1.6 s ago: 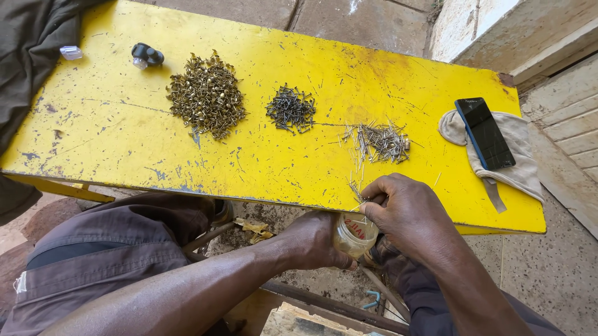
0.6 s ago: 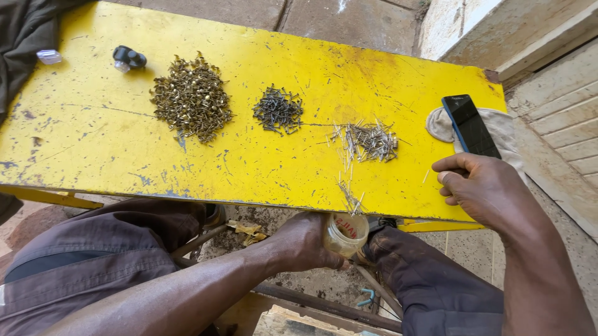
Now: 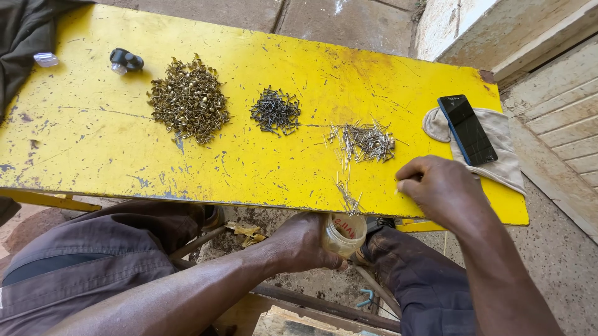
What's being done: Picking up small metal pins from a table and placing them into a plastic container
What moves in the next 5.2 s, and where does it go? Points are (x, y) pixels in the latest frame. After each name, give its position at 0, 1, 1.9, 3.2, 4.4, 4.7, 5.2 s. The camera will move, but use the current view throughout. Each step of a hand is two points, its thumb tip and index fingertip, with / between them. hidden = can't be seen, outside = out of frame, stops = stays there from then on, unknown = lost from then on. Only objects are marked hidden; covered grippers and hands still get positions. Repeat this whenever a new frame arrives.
small bunch of silver pins: (349, 199) (347, 200) (353, 211) (358, 205) (354, 208) (354, 208) hidden
left hand: (345, 270)/(343, 224) (347, 264)/(340, 228) (349, 263)/(339, 222) (343, 266)/(341, 217) (348, 269)/(345, 222) (345, 268)/(343, 210) (345, 268)/(342, 224)
right hand: (400, 185)/(396, 180) (348, 193)/(345, 193) (361, 182)/(349, 183) (371, 201)/(353, 194) (368, 198)/(347, 187) (358, 198)/(337, 190) (389, 224)/(370, 225)

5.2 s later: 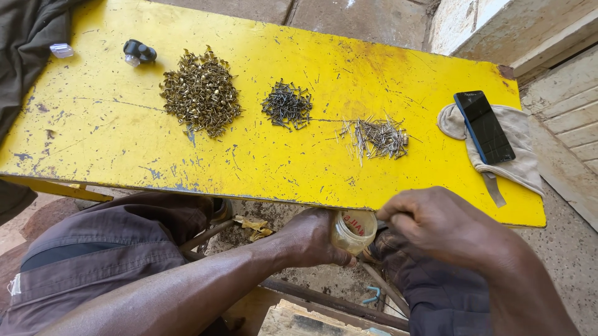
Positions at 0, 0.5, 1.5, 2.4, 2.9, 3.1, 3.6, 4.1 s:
clear plastic jar with red lettering: (354, 231) (350, 228) (349, 235) (348, 240) (345, 251) (344, 248) (346, 239) (346, 225)
left hand: (353, 265)/(350, 221) (346, 254)/(354, 217) (333, 261)/(346, 212) (344, 273)/(348, 217) (342, 280)/(362, 225) (338, 281)/(356, 216) (350, 275)/(350, 221) (357, 255)/(352, 218)
right hand: (399, 222)/(380, 223) (338, 246)/(353, 229) (336, 253)/(339, 225) (335, 260)/(339, 258) (336, 270)/(332, 268) (335, 270)/(329, 263) (375, 261)/(371, 235) (435, 154)/(425, 145)

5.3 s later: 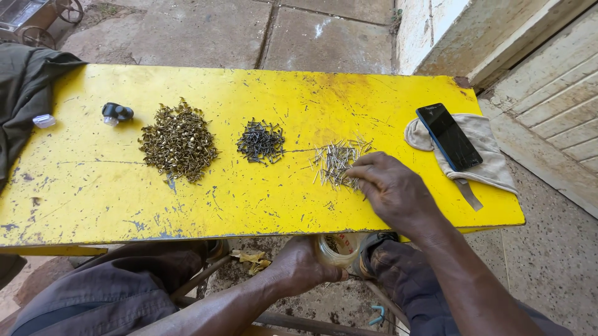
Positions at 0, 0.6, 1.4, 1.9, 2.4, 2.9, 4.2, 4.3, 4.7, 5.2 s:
clear plastic jar with red lettering: (336, 249) (338, 249) (339, 250) (340, 251) (339, 252) (341, 252) (340, 252) (340, 251) (340, 252) (322, 245)
small cylindrical metal cap: hidden (374, 181) (379, 171) (371, 169) stops
left hand: (348, 276)/(342, 238) (347, 276)/(343, 237) (351, 279)/(345, 236) (349, 278)/(345, 229) (350, 281)/(350, 242) (350, 283)/(348, 240) (348, 285)/(348, 238) (349, 282)/(348, 238) (351, 277)/(344, 251) (333, 276)/(332, 240)
right hand: (359, 182)/(348, 173) (388, 187)/(381, 173) (389, 180)/(383, 172) (377, 201)/(372, 198) (353, 240)/(347, 234) (370, 189)/(360, 176) (378, 193)/(381, 198) (376, 193)/(377, 197) (235, 170)/(243, 171) (383, 174)/(381, 167)

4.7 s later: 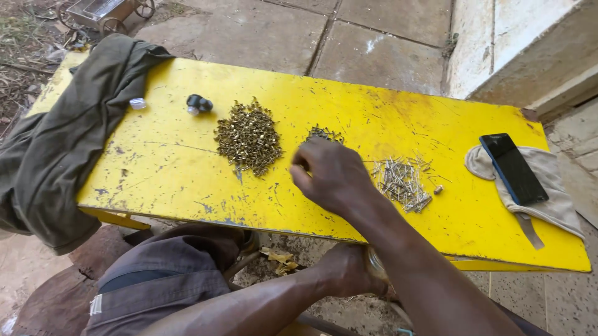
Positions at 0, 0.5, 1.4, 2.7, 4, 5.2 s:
clear plastic jar with red lettering: (376, 264) (360, 253) (374, 263) (376, 265) stops
left hand: (387, 290)/(377, 263) (370, 286)/(368, 250) (383, 292)/(376, 249) (383, 294)/(381, 251) (381, 298)/(382, 249) (382, 301)/(380, 248)
right hand: (295, 168)/(299, 170) (435, 195)/(431, 188) (408, 213)/(404, 211) (410, 226)/(403, 224) (412, 224)/(406, 216) (378, 186)/(376, 187)

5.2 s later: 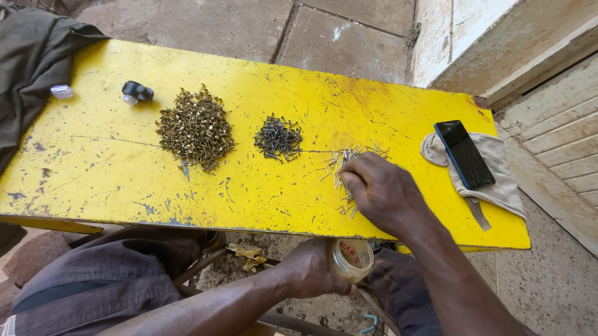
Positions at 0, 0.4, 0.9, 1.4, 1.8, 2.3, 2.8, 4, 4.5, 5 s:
left hand: (354, 294)/(353, 240) (351, 287)/(354, 252) (357, 291)/(355, 249) (355, 290)/(354, 247) (354, 290)/(355, 252) (353, 293)/(355, 246) (353, 293)/(353, 251) (354, 293)/(354, 247) (350, 293)/(355, 242) (350, 289)/(354, 250)
right hand: (345, 177)/(344, 178) (298, 157)/(292, 142) (398, 194)/(388, 189) (391, 197)/(386, 197) (414, 191)/(411, 194) (405, 199)/(399, 195) (423, 183)/(419, 177) (396, 175)/(391, 170) (389, 163)/(387, 156) (349, 157)/(352, 158)

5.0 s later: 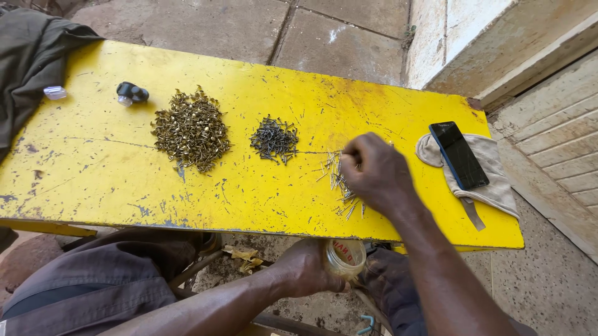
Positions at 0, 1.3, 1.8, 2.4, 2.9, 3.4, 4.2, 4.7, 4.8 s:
right hand: (346, 157)/(348, 158) (397, 179)/(397, 181) (391, 186)/(388, 181) (377, 210)/(373, 207) (386, 213)/(381, 210) (369, 232)/(364, 230) (362, 205)/(357, 202) (354, 206)/(348, 205) (353, 208)/(349, 205)

